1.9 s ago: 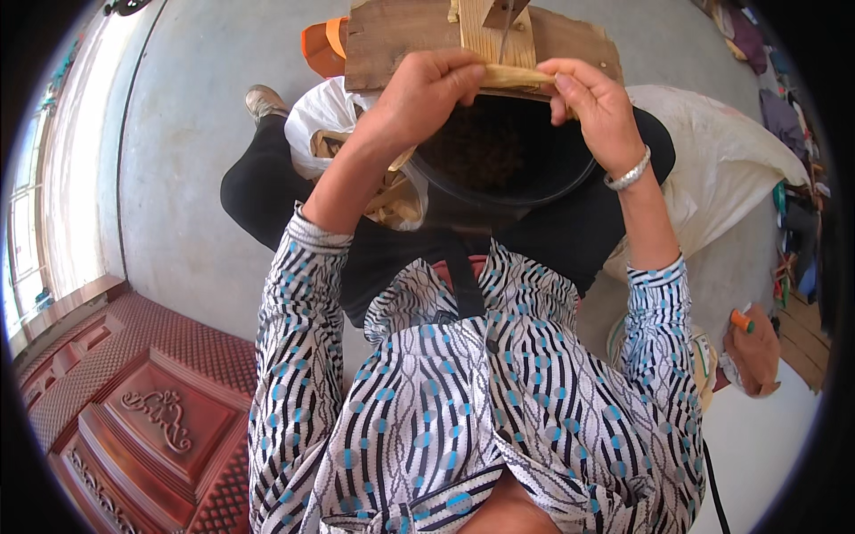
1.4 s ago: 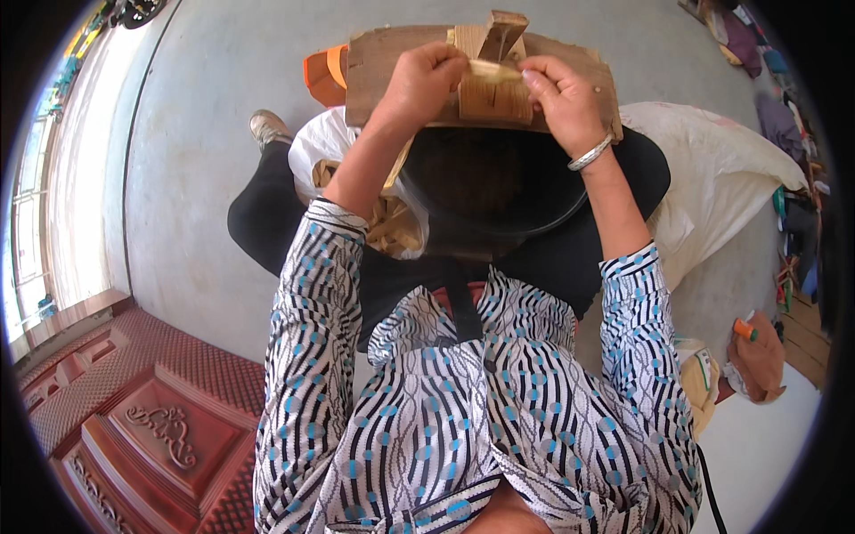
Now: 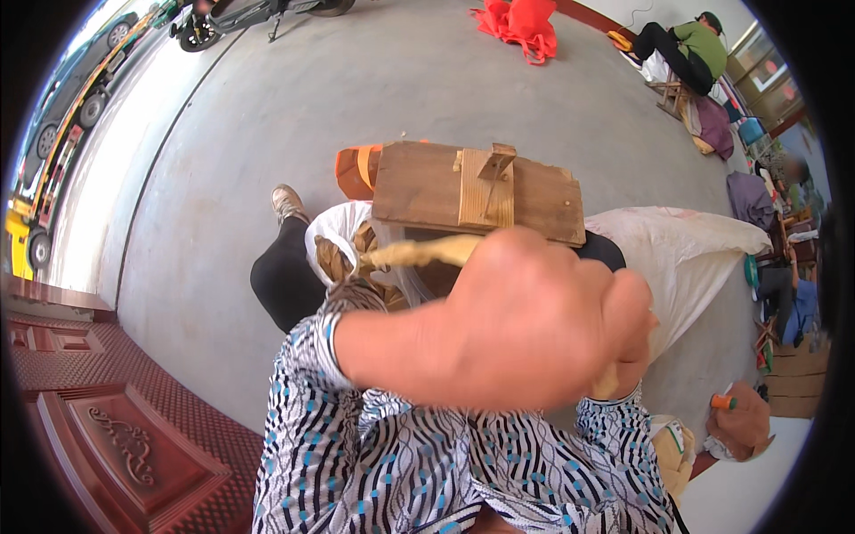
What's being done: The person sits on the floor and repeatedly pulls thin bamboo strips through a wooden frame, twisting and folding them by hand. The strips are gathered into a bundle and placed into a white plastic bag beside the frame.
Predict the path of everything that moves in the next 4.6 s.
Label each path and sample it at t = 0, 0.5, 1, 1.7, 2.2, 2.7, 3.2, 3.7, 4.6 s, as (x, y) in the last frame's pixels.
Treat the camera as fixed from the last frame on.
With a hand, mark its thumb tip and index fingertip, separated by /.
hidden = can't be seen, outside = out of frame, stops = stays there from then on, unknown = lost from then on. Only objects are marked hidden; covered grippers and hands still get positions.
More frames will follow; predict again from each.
pale yellow strip: (434, 251) (522, 240) (492, 250) (481, 283) (482, 272) (471, 281) (489, 307) (490, 209) (460, 327)
left hand: (598, 335)/(583, 325) (525, 272)/(526, 241) (484, 269)/(483, 261) (462, 289)/(472, 271) (482, 278)/(482, 267) (453, 295)/(453, 290) (474, 303)/(472, 306) (468, 205)/(467, 202) (462, 269)/(451, 278)
right hand: (544, 359)/(538, 350) (512, 232)/(508, 214) (486, 246)/(485, 238) (474, 281)/(461, 280) (480, 278)/(473, 268) (516, 257)/(510, 238) (501, 301)/(499, 294) (514, 210)/(511, 208) (456, 326)/(461, 343)

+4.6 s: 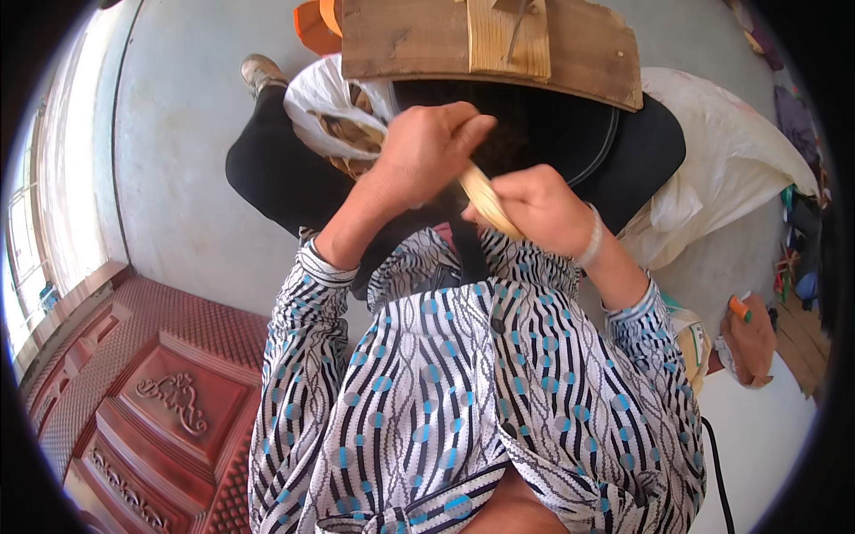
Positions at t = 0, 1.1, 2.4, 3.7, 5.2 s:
pale yellow strip: (486, 200) (515, 171) (526, 153) (508, 108) (504, 158)
left hand: (485, 122)/(472, 131) (497, 177)/(504, 150) (497, 167)/(499, 156) (508, 95)/(528, 116) (496, 172)/(503, 131)
right hand: (480, 201)/(488, 222) (504, 169)/(490, 166) (510, 167)/(502, 158) (510, 53)/(522, 60) (502, 154)/(482, 158)

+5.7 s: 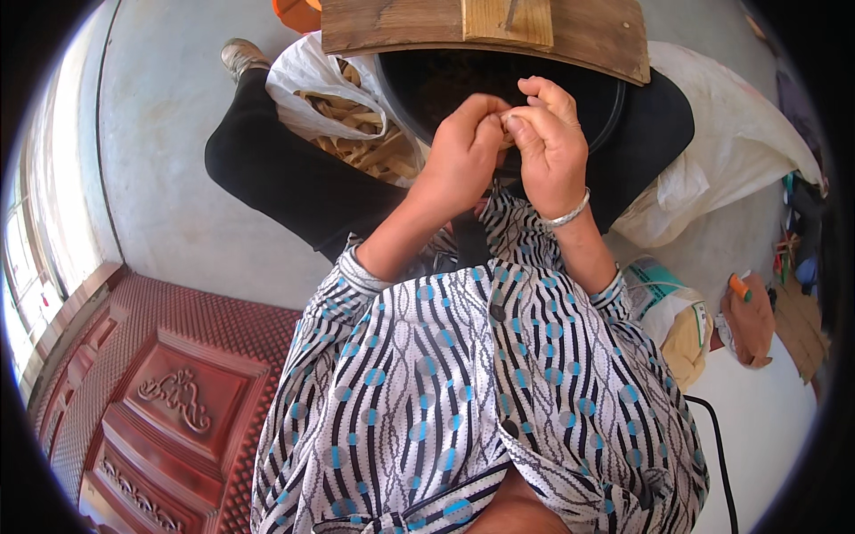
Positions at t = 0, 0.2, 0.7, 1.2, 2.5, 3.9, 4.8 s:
pale yellow strip: (506, 127) (506, 160) (509, 173) (530, 102) (475, 144) (511, 122) (511, 127)
left hand: (500, 113)/(511, 119) (492, 166)/(498, 181) (479, 182)/(475, 179) (507, 104)/(511, 104) (483, 86)/(475, 91) (513, 132)/(512, 102) (485, 137)/(481, 128)
right hand: (516, 119)/(515, 115) (588, 98)/(574, 90) (531, 190)/(551, 184) (555, 109)/(552, 100) (494, 149)/(503, 162) (513, 126)/(500, 114) (528, 143)/(544, 141)

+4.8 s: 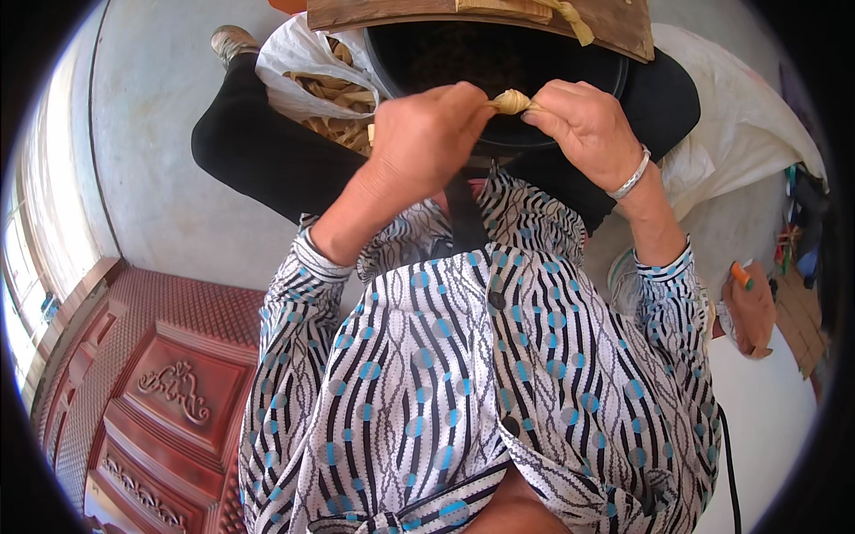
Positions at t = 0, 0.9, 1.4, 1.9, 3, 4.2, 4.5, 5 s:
pale yellow strip: (509, 101) outside outside (458, 160) (522, 77) (501, 95) (512, 100) (505, 91)
left hand: (482, 111)/(478, 102) outside outside (536, 47)/(539, 78) (521, 108)/(517, 110) (487, 73)/(503, 76) (488, 95)/(517, 113) (489, 104)/(487, 86)
right hand: (528, 118)/(544, 117) (565, 2)/outside outside (522, 3)/(536, 9) (510, 68)/(512, 51) (510, 107)/(505, 92) (548, 74)/(528, 55) (532, 95)/(519, 73)

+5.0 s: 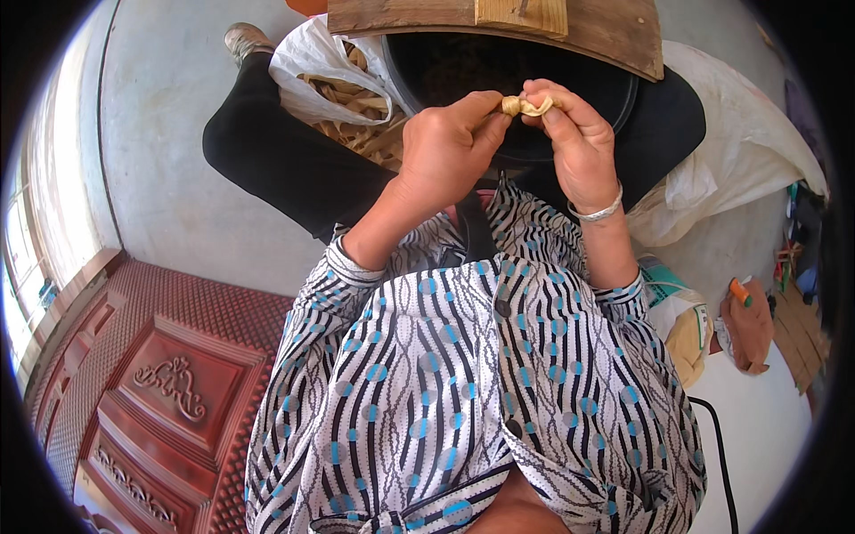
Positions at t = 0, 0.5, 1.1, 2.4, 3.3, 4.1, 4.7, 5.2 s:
pale yellow strip: (516, 105) (528, 121) (533, 64) outside hidden hidden hidden hidden
long pale yellow strip: hidden hidden hidden hidden hidden hidden (474, 196) (494, 129)
short knotted strip piece: hidden hidden hidden (538, 80) (539, 44) hidden hidden hidden
left hand: (500, 118)/(498, 100) (502, 131)/(499, 123) (503, 64)/(503, 60) outside (290, 11)/(297, 7) (413, 142)/(403, 136) (648, 400)/(650, 374) (684, 433)/(690, 413)
right hand: (542, 111)/(530, 89) (548, 122)/(544, 83) (566, 67)/(552, 58) (552, 85)/(542, 68) (552, 41)/(541, 46) (506, 80)/(489, 84) (421, 235)/(390, 157) (736, 101)/(687, 98)

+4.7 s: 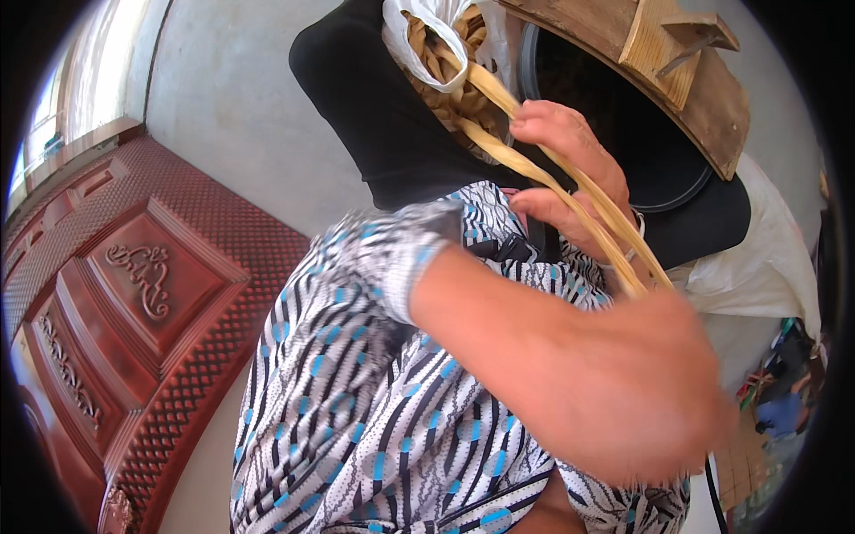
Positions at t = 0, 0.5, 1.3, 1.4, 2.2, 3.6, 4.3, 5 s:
long pale yellow strip: (588, 200) (613, 155) (690, 253) (683, 250) (565, 135) (604, 174) (650, 154) (669, 138)
left hand: (659, 425)/(669, 402) (670, 468)/(682, 450) (561, 193)/(560, 184) (557, 193)/(556, 186) (499, 143)/(496, 137) (598, 192)/(629, 155) (640, 142)/(624, 162) (664, 156)/(672, 138)
right hand: (511, 214)/(512, 133) (789, 222)/(763, 205) (805, 368)/(806, 350) (801, 351)/(801, 331) (589, 167)/(589, 143) (599, 186)/(620, 188) (661, 130)/(659, 134) (670, 124)/(667, 101)

